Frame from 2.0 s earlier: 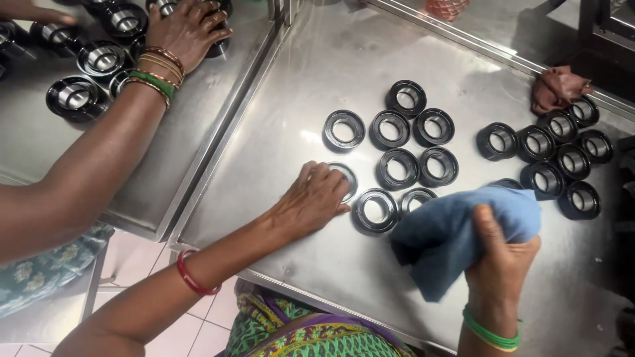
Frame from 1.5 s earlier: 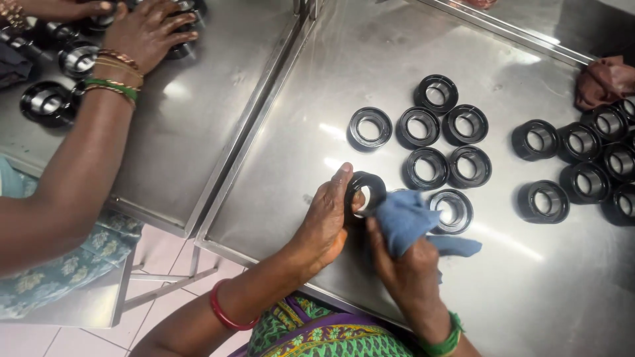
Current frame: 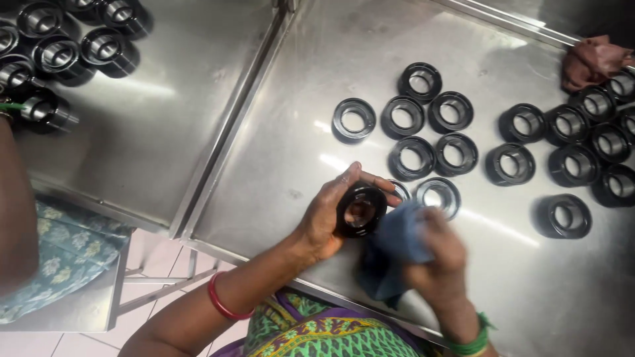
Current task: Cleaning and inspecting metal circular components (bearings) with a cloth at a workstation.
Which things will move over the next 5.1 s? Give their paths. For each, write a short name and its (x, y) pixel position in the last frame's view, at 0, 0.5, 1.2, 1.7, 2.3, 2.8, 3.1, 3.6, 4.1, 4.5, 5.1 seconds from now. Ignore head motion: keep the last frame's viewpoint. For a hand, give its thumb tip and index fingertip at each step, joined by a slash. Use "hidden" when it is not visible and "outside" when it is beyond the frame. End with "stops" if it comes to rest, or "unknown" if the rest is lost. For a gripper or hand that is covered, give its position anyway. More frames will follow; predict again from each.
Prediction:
blue cloth: (397, 246) (520, 276) (402, 201) (435, 202) (393, 251) (420, 229) (485, 251) (513, 247) (416, 220) (421, 243) (399, 252)
black metal bearing ring: (361, 209) (199, 114) (183, 59) stops
black metal bearing ring: (353, 119) (353, 119) (369, 187) (411, 191) (400, 194) (348, 191) (247, 155) (189, 110) stops
black metal bearing ring: (395, 194) (395, 194) (395, 194) (395, 194) (395, 194) (395, 194) (395, 194) (395, 194) (397, 210) (404, 209) (415, 233)
left hand: (351, 163)/(387, 186) (235, 118)/(209, 101) (356, 163)/(362, 187) (368, 177)/(376, 195) (367, 161)/(389, 176) (334, 149)/(389, 167) (286, 154)/(275, 135) (346, 187)/(345, 156) (366, 177)/(374, 206) (383, 194)/(377, 214) (387, 181)/(399, 204)
right hand: (407, 248)/(409, 229) (595, 273)/(598, 251) (383, 218)/(385, 201) (417, 191)/(416, 179) (448, 185)/(406, 196) (402, 229)/(405, 217) (497, 214)/(496, 207) (538, 227)/(541, 228) (386, 239)/(393, 223) (401, 230)/(390, 217) (439, 217)/(397, 222)

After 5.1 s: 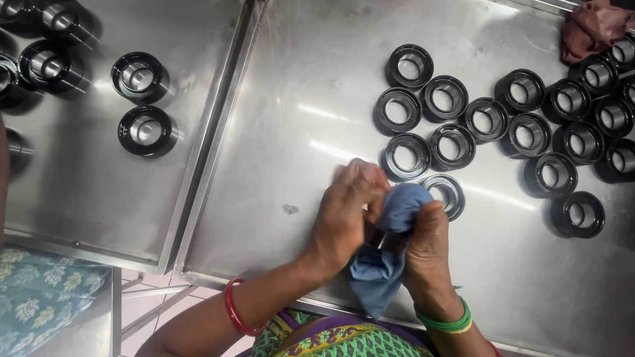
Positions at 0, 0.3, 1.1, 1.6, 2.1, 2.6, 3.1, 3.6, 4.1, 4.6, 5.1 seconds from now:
blue cloth: (389, 243) (393, 215) (496, 256) (482, 224) (416, 205) (441, 204) (394, 244) (381, 230) (393, 212) (392, 227) (377, 206)
black metal bearing ring: (387, 236) (367, 201) (134, 167) (133, 111) stops
black metal bearing ring: (406, 157) (406, 157) (406, 157) (406, 157) (372, 198) (404, 210) (393, 219) (336, 205) (346, 208) (372, 209) (353, 187)
left hand: (370, 172)/(385, 194) (345, 184)/(367, 179) (192, 153)/(149, 143) (331, 142)/(329, 109) (368, 160)/(376, 190) (406, 184)/(399, 200) (392, 166)/(401, 181) (330, 169)/(374, 172) (359, 214)/(394, 184) (372, 180)/(399, 202) (365, 184)/(378, 177)
right hand: (426, 205)/(387, 211) (380, 214)/(384, 207) (537, 219)/(538, 215) (484, 200)/(488, 189) (393, 221)/(400, 204) (423, 202)/(420, 191) (451, 191)/(403, 198) (358, 246)/(378, 210) (367, 218)/(378, 188) (365, 251)/(372, 224) (348, 232)/(360, 205)

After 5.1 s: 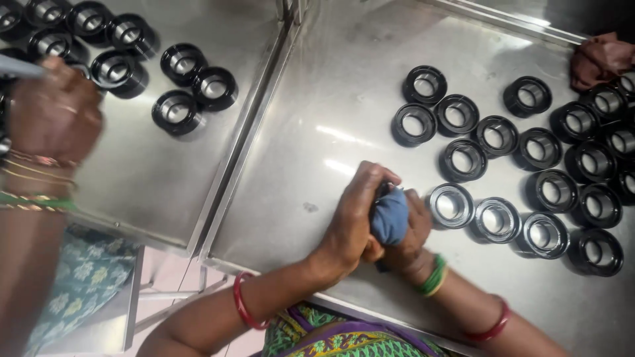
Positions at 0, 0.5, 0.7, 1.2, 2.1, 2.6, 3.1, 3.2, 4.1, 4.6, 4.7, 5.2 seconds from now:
blue cloth: (391, 216) (389, 247) (403, 253) (501, 290) (434, 266) (407, 252) (417, 244) (408, 239) (483, 288) (484, 270) (472, 266) (443, 230)
black metal bearing ring: (383, 196) (238, 163) (191, 165) (211, 162) (211, 162) (211, 162) hidden hidden hidden hidden hidden hidden
black metal bearing ring: (449, 206) (449, 206) (449, 206) (449, 206) (412, 236) (414, 260) (413, 238) (409, 239) (309, 144) (156, 83) stops
black metal bearing ring: (414, 124) (414, 124) (414, 124) (414, 124) (414, 124) (414, 124) (414, 124) (414, 124) (414, 124) (414, 124) (425, 135) (449, 245)
left hand: (381, 194)/(393, 188) (253, 168)/(233, 151) (210, 161)/(183, 148) (407, 238)/(414, 211) (401, 210)/(396, 218) (383, 197)/(399, 212) (372, 203)/(391, 204) (373, 190)/(400, 202) (319, 137)/(302, 108) (376, 137)/(386, 106) (420, 180)/(422, 149) (414, 192)/(433, 211)
right hand: (362, 240)/(374, 215) (437, 179)/(385, 193) (453, 206)/(415, 208) (553, 261)/(544, 251) (420, 238)/(411, 232) (433, 215)/(405, 238) (390, 240)/(407, 233) (376, 258)/(410, 220) (564, 228)/(527, 254) (526, 249)/(517, 239) (504, 252)/(506, 246) (422, 233)/(450, 224)

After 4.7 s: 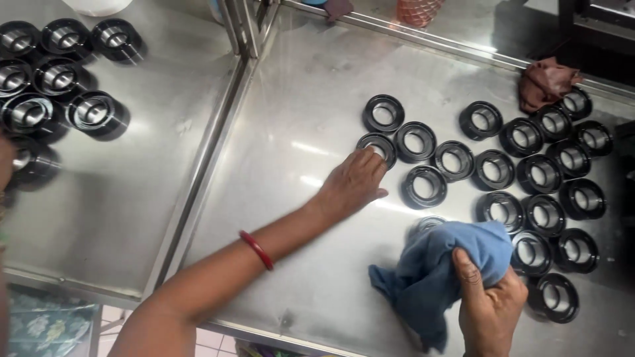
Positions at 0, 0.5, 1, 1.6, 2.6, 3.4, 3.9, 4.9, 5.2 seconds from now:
blue cloth: (437, 273) (399, 239) (433, 279) (382, 285) (489, 306) (375, 294) (414, 248) (448, 264) (392, 277)
black metal bearing ring: (376, 152) (404, 252) (424, 257) (390, 276) (270, 140) stops
black metal bearing ring: (429, 230) (429, 230) (429, 230) (429, 230) (401, 228) (384, 268) (392, 252) (326, 165) (326, 165)
black metal bearing ring: (424, 186) (424, 186) (424, 186) (424, 186) (424, 186) (424, 186) (424, 186) (400, 234) (385, 243)
left hand: (383, 194)/(382, 165) (374, 206)/(393, 222) (386, 217)/(377, 240) (375, 215)/(373, 232) (403, 260)/(398, 237) (369, 221)/(379, 257) (372, 214)/(383, 214) (388, 199)/(391, 221) (357, 207)/(366, 230)
right hand: (463, 256)/(464, 250) (381, 243)/(404, 232) (432, 251)/(426, 243) (402, 238)/(385, 247) (509, 279)/(514, 276) (428, 225)/(402, 227) (399, 252)/(402, 239) (436, 255)/(446, 242) (377, 288)/(375, 270)

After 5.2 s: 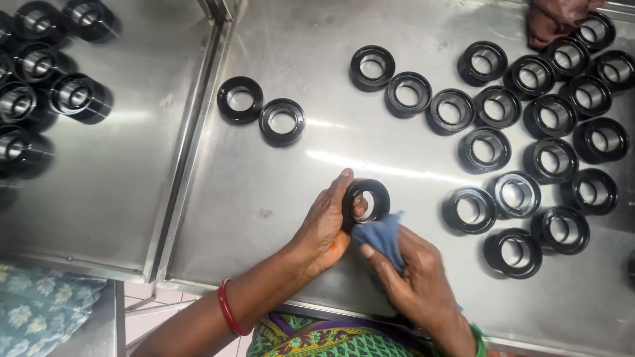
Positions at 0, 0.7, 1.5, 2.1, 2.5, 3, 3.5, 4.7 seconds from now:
blue cloth: (383, 240) (421, 212) (366, 244) (397, 257) (414, 251) (402, 239) (386, 254) (434, 262)
black metal bearing ring: (365, 202) (435, 230) (373, 198) (314, 194) (216, 141) stops
black metal bearing ring: (372, 67) (372, 67) (372, 67) (372, 67) (372, 67) (359, 199) (332, 206) (374, 240)
left hand: (345, 171)/(355, 194) (426, 234)/(412, 231) (349, 165)/(389, 175) (343, 210)/(334, 176) (350, 125)/(353, 88) (369, 182)/(360, 196) (339, 174)/(356, 193) (379, 207)/(402, 214)
right hand: (367, 251)/(366, 234) (449, 208)/(418, 230) (367, 258)/(368, 238) (394, 219)/(398, 214) (431, 211)/(430, 205) (392, 220)/(400, 204) (391, 209)/(383, 205) (442, 261)/(454, 252)

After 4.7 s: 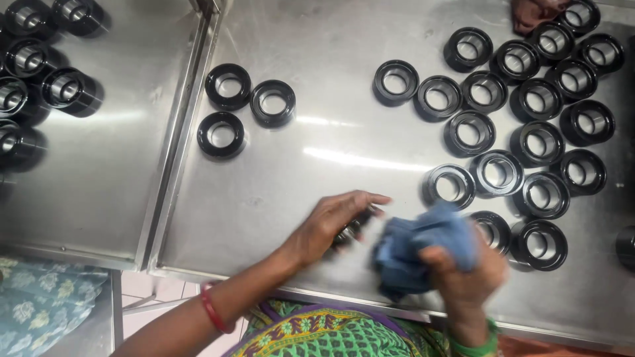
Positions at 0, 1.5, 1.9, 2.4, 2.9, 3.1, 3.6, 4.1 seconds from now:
blue cloth: (422, 250) (543, 325) (404, 254) (388, 251) (371, 274) (376, 266) (369, 281) (513, 285)
black metal bearing ring: (352, 226) (255, 149) stops
black metal bearing ring: (449, 187) (403, 192) (364, 213) (348, 209) (383, 243) (388, 241) (363, 210) (301, 142)
black metal bearing ring: (488, 234) (488, 234) (488, 234) (488, 234) (488, 234) (488, 234) (488, 234) (448, 224)
left hand: (364, 198)/(387, 204) (389, 228)/(390, 204) (353, 175)/(357, 206) (346, 184)/(349, 200) (374, 187)/(391, 204) (392, 197)/(400, 200) (386, 215)/(379, 191) (430, 262)/(433, 234)
right hand: (429, 248)/(441, 239) outside (404, 250)/(401, 229) (388, 227)/(380, 217) (415, 209)/(395, 222) (442, 220)/(404, 224) (368, 261)/(379, 250) (511, 257)/(534, 259)

